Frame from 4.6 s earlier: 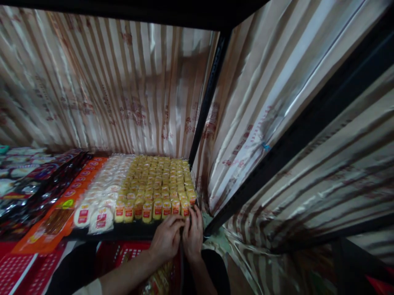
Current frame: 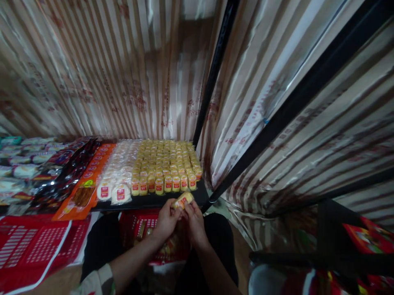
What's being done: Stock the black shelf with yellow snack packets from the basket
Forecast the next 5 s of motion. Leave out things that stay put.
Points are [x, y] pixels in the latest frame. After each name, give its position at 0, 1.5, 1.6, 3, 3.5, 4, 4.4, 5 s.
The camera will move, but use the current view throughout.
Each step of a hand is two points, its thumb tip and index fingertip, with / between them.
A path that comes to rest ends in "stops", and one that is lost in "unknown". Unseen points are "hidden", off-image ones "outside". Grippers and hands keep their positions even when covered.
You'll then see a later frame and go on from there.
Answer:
yellow snack packet with red label: [183, 201] [203, 147] [203, 148] hidden hidden hidden hidden hidden
left hand: [181, 207]/[179, 203] [201, 148]/[205, 146] [201, 149]/[205, 149] unknown
right hand: [185, 201]/[184, 195] [195, 155]/[194, 154] [194, 155]/[194, 154] [193, 157]/[194, 154] [193, 159]/[194, 155] [194, 157]/[194, 154] [198, 158]/[197, 157] [202, 164]/[203, 161]

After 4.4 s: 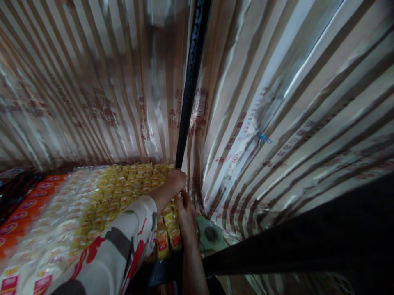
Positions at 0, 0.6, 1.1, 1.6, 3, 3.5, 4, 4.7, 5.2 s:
left hand: [181, 180]/[182, 180] [181, 204]/[187, 203] outside/[160, 288] outside unknown
right hand: [179, 194]/[180, 187] [184, 206]/[187, 195] [184, 217]/[193, 203] [178, 225]/[189, 210] unknown

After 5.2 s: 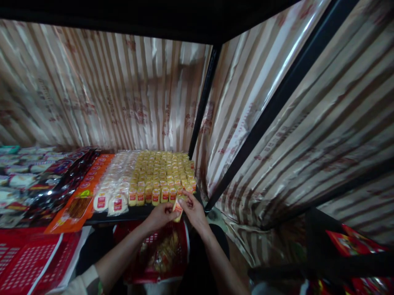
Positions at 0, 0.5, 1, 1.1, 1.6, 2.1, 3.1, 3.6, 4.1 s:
yellow snack packet with red label: [179, 208] [182, 176] [197, 160] [197, 160] [196, 163] hidden hidden hidden hidden
left hand: [181, 213]/[179, 213] [184, 176]/[183, 173] [197, 162]/[197, 158] [198, 162]/[198, 157] [195, 165]/[197, 162] [194, 165]/[195, 167] [195, 164]/[195, 166] stops
right hand: [180, 200]/[181, 193] [195, 180]/[194, 175] [193, 180]/[192, 176] [193, 180]/[192, 176] [194, 178]/[195, 174] stops

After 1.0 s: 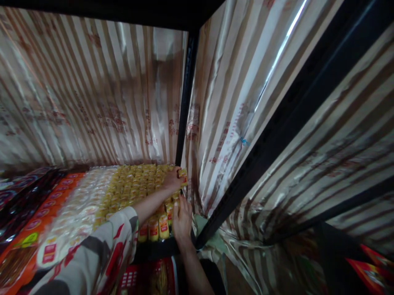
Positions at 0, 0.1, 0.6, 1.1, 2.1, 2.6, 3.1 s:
left hand: [183, 179]/[183, 172] [184, 178]/[185, 171] [181, 182]/[184, 177] [180, 182]/[183, 182] stops

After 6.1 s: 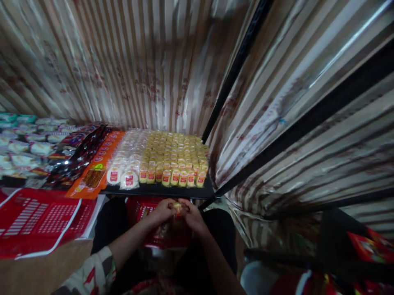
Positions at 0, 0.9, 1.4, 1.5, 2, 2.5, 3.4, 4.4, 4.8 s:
yellow snack packet with red label: [177, 210] [211, 151] [212, 152] [212, 153] [211, 154] hidden hidden hidden hidden
left hand: [178, 211]/[178, 207] [210, 149]/[209, 145] [212, 153]/[214, 147] [212, 155]/[216, 149] [210, 157]/[214, 156] [212, 156]/[212, 154] unknown
right hand: [178, 208]/[177, 202] [204, 169]/[206, 164] [203, 169]/[204, 164] [203, 169]/[204, 164] [208, 164]/[207, 160] [210, 163]/[207, 161] [213, 163]/[206, 161] stops

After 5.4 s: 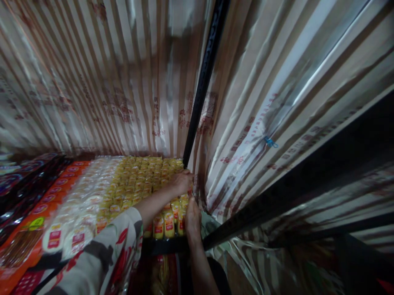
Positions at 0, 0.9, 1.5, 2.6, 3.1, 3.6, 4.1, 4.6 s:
yellow snack packet with red label: hidden [189, 190] [188, 185] [190, 183] [190, 182] [188, 184] stops
left hand: [189, 182]/[194, 181] [161, 246]/[176, 242] [181, 188]/[188, 185] [175, 188]/[182, 187] stops
right hand: [194, 197]/[187, 193] [190, 191]/[191, 182] [190, 187]/[188, 179] [192, 182]/[196, 179] [191, 181]/[194, 177] [188, 184]/[189, 179] [191, 185]/[194, 180] [192, 185]/[188, 186]

